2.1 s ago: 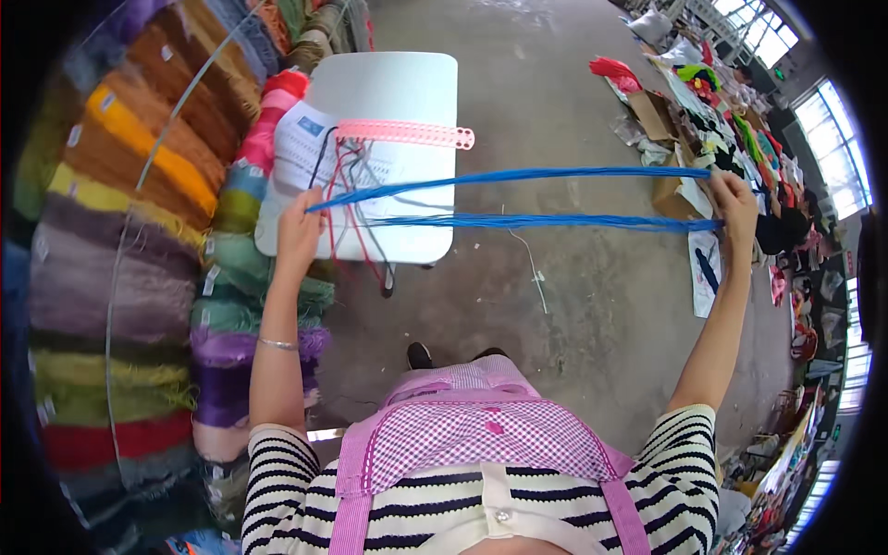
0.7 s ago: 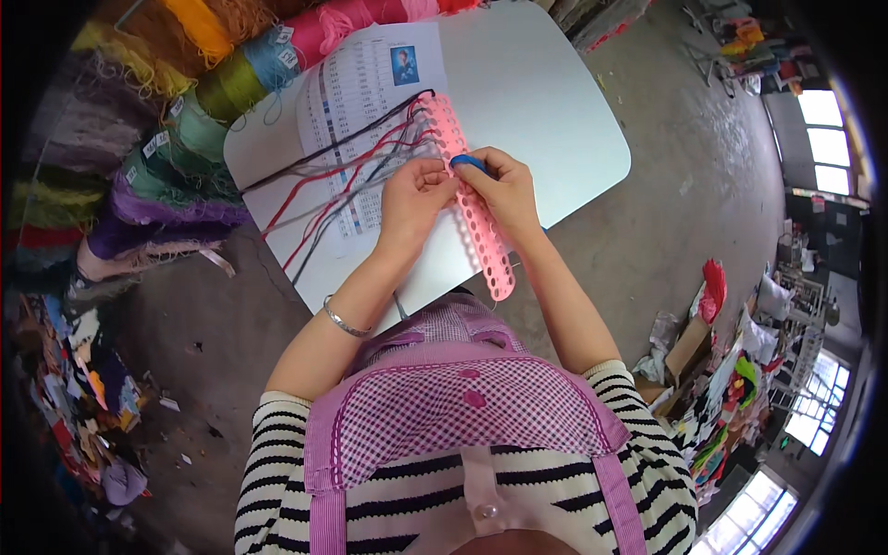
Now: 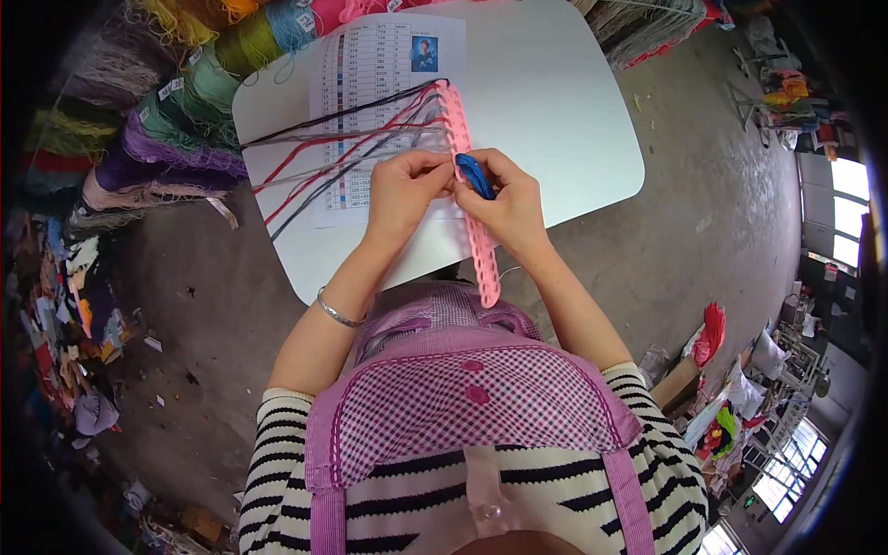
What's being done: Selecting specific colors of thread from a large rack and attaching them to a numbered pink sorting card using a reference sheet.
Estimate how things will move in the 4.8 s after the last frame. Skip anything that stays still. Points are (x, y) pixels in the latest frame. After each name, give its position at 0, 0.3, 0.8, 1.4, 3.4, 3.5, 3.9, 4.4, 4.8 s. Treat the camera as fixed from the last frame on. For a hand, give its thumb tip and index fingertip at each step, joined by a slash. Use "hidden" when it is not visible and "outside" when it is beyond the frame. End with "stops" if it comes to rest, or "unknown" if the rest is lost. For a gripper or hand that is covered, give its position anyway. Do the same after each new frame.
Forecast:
pink thread sorting card: (469, 194) (476, 195) (471, 206) (497, 216) hidden (742, 103) (528, 152) (524, 135) (493, 97)
royal blue thread bundle: (473, 175) (469, 170) (473, 190) (470, 196) hidden (577, 1) (474, 126) (476, 114) (476, 114)
dark purple thread strand: hidden hidden hidden hidden hidden hidden hidden (156, 177) (169, 165)
left hand: (449, 167)/(451, 162) (431, 164)/(437, 167) (456, 211)/(476, 194) (445, 225)/(455, 210) (151, 179)/(144, 170) (142, 164)/(136, 158) (139, 156)/(135, 160) (135, 167)/(134, 169) (149, 146)/(142, 155)
right hand: (463, 188)/(467, 165) (471, 188)/(476, 166) (470, 196)/(480, 163) (494, 187)/(490, 185) unknown

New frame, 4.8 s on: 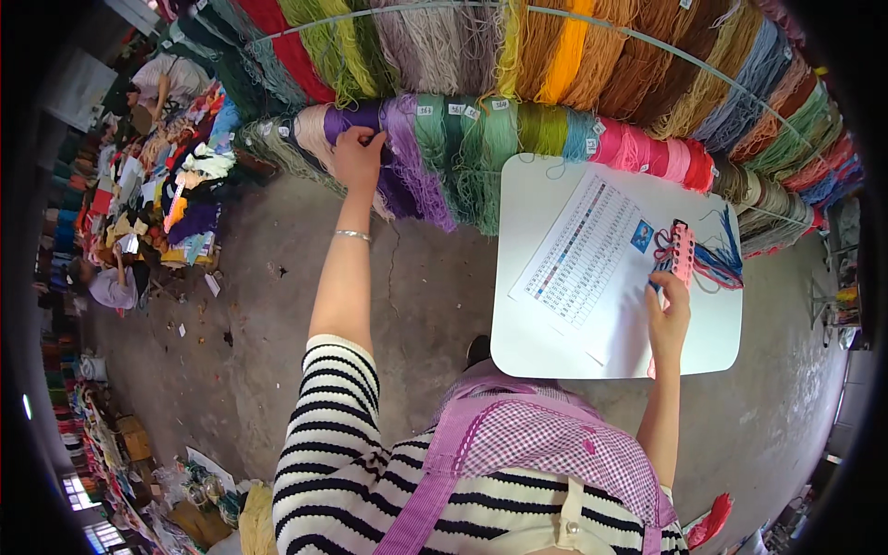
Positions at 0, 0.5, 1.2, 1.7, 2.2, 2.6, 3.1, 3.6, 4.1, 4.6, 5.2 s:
pink thread sorting card: (677, 271) (676, 303) (676, 303) (676, 303) (673, 295) (671, 324) (671, 324) (666, 320) (672, 310) (622, 282) (276, 258)
printed reference sheet: (588, 261) (588, 261) (588, 261) (588, 261) (588, 261) (588, 261) (588, 261) (588, 261) (588, 261) (442, 295) (315, 436)
royal blue thread bundle: (662, 269) (662, 269) (662, 269) (662, 269) (662, 269) (662, 269) (662, 269) (662, 269) (662, 269) (607, 279) (296, 277)
dark purple thread strand: (386, 164) (418, 176) (758, 452) (672, 313) (660, 292) (666, 315) (667, 316) (622, 281) (582, 261) (523, 290) (305, 314)
left hand: (378, 134)/(365, 136) (421, 177)/(423, 171) (555, 251)/(573, 230) (658, 305)/(656, 295) (662, 297)/(660, 294) (666, 310)/(663, 314) (667, 301)/(674, 308) (587, 255)/(580, 262) (549, 252)/(534, 196) (415, 322)/(414, 312) (306, 455)/(302, 450)
right hand: (654, 291)/(659, 281) (624, 292)/(616, 289) (795, 466)/(796, 457) (705, 323)/(704, 316) (667, 300)/(668, 296) (663, 326)/(667, 315) (662, 326)/(669, 313) (655, 325)/(669, 307) (656, 331)/(686, 313) (614, 313)/(643, 264) (299, 277)/(281, 231)

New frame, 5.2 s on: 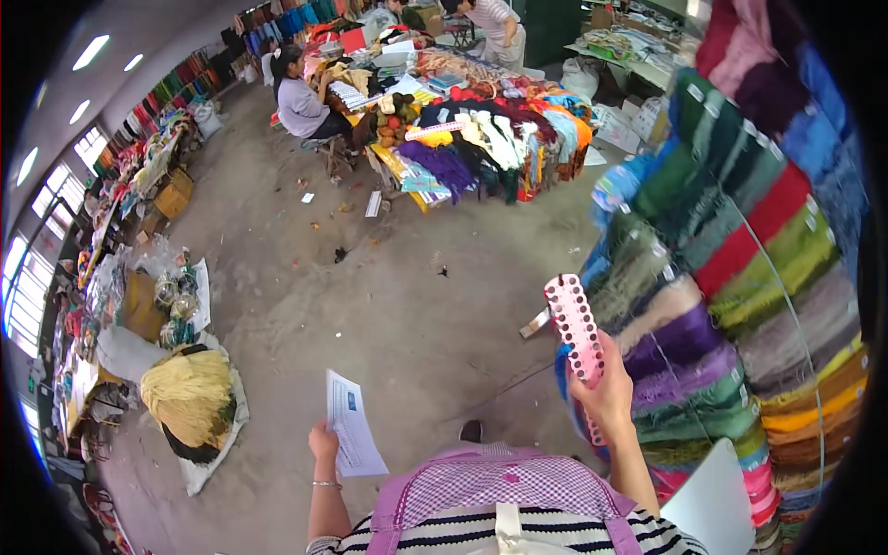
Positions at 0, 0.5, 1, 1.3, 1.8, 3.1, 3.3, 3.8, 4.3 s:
pink thread sorting card: (583, 350) (538, 216) (567, 174) (606, 154) (655, 148) (836, 277) (799, 320) (786, 310) (786, 310)
printed reference sheet: (354, 427) (428, 230) (471, 171) (544, 134) (616, 143) (783, 266) (784, 301) (777, 342) (797, 303)
royal blue thread bundle: (562, 368) (494, 226) (549, 186) (589, 163) (640, 151) (829, 304) (808, 343) (812, 349) (812, 349)
left hand: (329, 432)/(328, 423) (404, 245)/(412, 241) (460, 163)/(462, 164) (535, 126)/(537, 128) (605, 121)/(605, 122) (783, 246)/(784, 253) (787, 283)/(788, 292) (792, 334)/(796, 342) (795, 315)/(794, 322)
right hand: (578, 379)/(603, 336) (539, 243)/(554, 213) (563, 194)/(582, 177) (595, 168)/(617, 163) (638, 155)/(659, 158) (835, 278)/(845, 294) (800, 318)/(803, 340) (772, 305)/(774, 319) (702, 139)/(697, 137)

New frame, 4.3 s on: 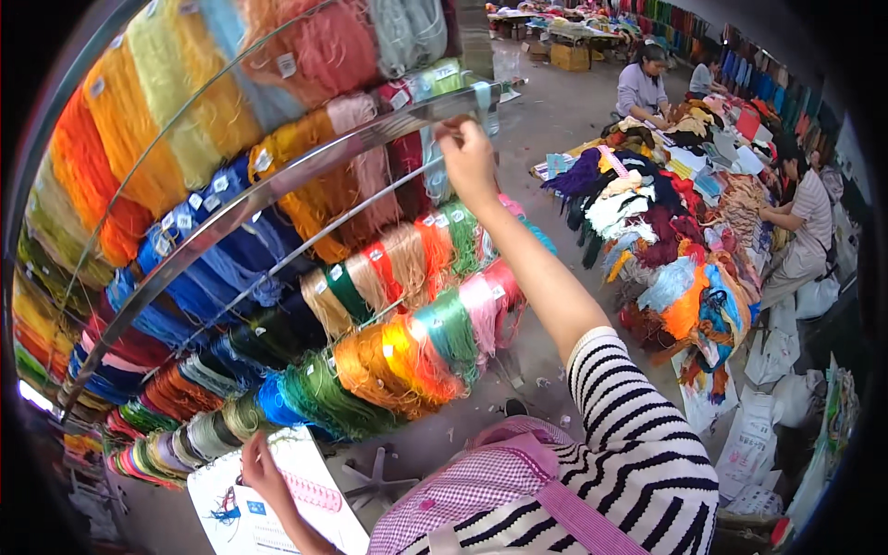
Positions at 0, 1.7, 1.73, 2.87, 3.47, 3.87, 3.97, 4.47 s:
pale blue thread strands: hidden (554, 161) (555, 157) (481, 233) (479, 233) (472, 218) (458, 225) (461, 289)
pale blue thread skein: (438, 164) (483, 160) (479, 156) (431, 157) stops
left hand: (264, 445)/(260, 437) (496, 201)/(507, 220) (489, 202)/(500, 221) (437, 165)/(434, 162) (436, 170)/(434, 168) (447, 208)/(476, 221) (431, 209)/(474, 209) (445, 287)/(471, 271)
right hand: (440, 135)/(442, 131) (611, 193)/(608, 198) (622, 199)/(620, 203) (440, 139)/(441, 138) (438, 136)/(436, 131) (477, 216)/(470, 224) (479, 247)/(466, 253) (486, 297)/(473, 290)

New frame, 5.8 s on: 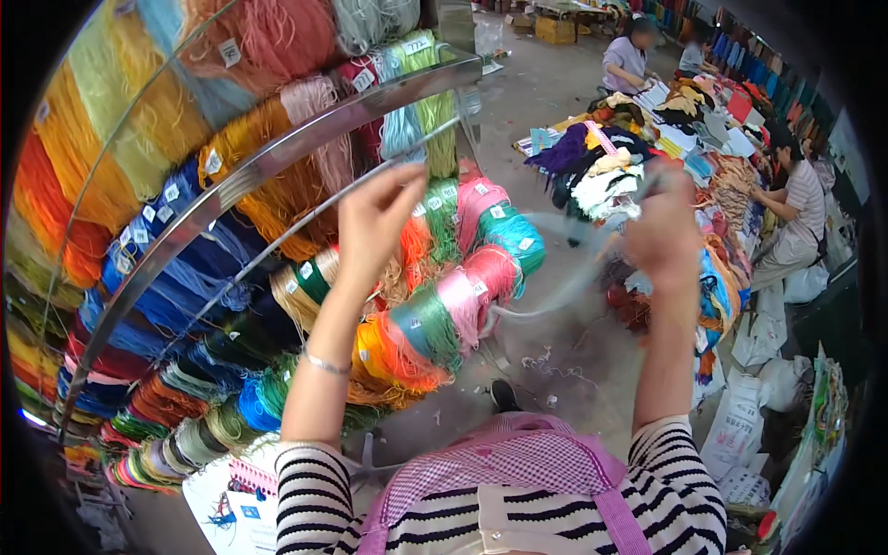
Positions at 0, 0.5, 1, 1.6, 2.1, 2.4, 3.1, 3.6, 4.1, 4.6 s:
pale blue thread strands: (590, 257) (619, 249) (573, 231) (499, 138) (498, 139) (491, 141) (493, 139) (630, 342) (594, 221) (481, 136)
left hand: (423, 184)/(423, 174) (402, 114)/(388, 110) (398, 133)/(389, 136) (410, 143)/(406, 141) (400, 129)/(389, 134) (391, 136)/(389, 143) (452, 208)/(445, 207) (404, 116)/(393, 120) (421, 153)/(413, 157) (403, 131)/(413, 134)
right hand: (671, 212)/(643, 188) (580, 238)/(564, 248) (521, 224)/(508, 238) (449, 133)/(439, 137) (445, 134)/(438, 136) (436, 138)/(431, 140) (443, 126)/(434, 134) (671, 323)/(668, 331) (560, 205)/(545, 196) (433, 136)/(422, 143)

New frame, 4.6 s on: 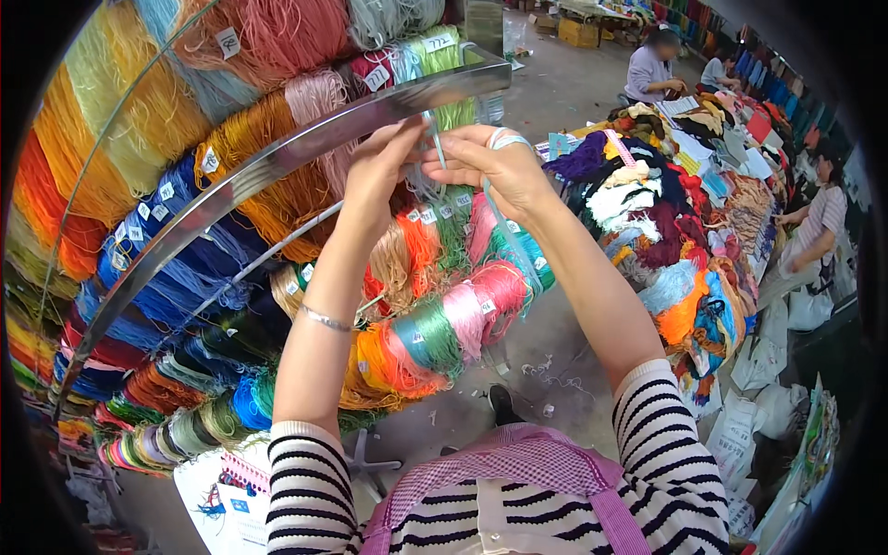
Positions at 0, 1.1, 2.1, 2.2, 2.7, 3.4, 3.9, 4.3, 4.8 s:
pale blue thread strands: (499, 146) (511, 142) (507, 138) (511, 138) (507, 139) (518, 204) (615, 426) (441, 445) (336, 427)
left hand: (414, 135)/(425, 138) (424, 130)/(431, 125) (411, 121)/(395, 120) (415, 122)/(403, 125) (422, 159)/(412, 163) (415, 126)/(422, 133) (483, 289)/(496, 245) (421, 469)/(422, 471) (237, 510)/(253, 523)
right hand: (447, 142)/(434, 148) (451, 137)/(445, 140) (456, 120)/(451, 129) (456, 120)/(453, 128) (453, 125)/(450, 132) (511, 198)/(506, 200) (616, 405)/(615, 415) (469, 436)/(475, 430) (489, 251)/(483, 250)

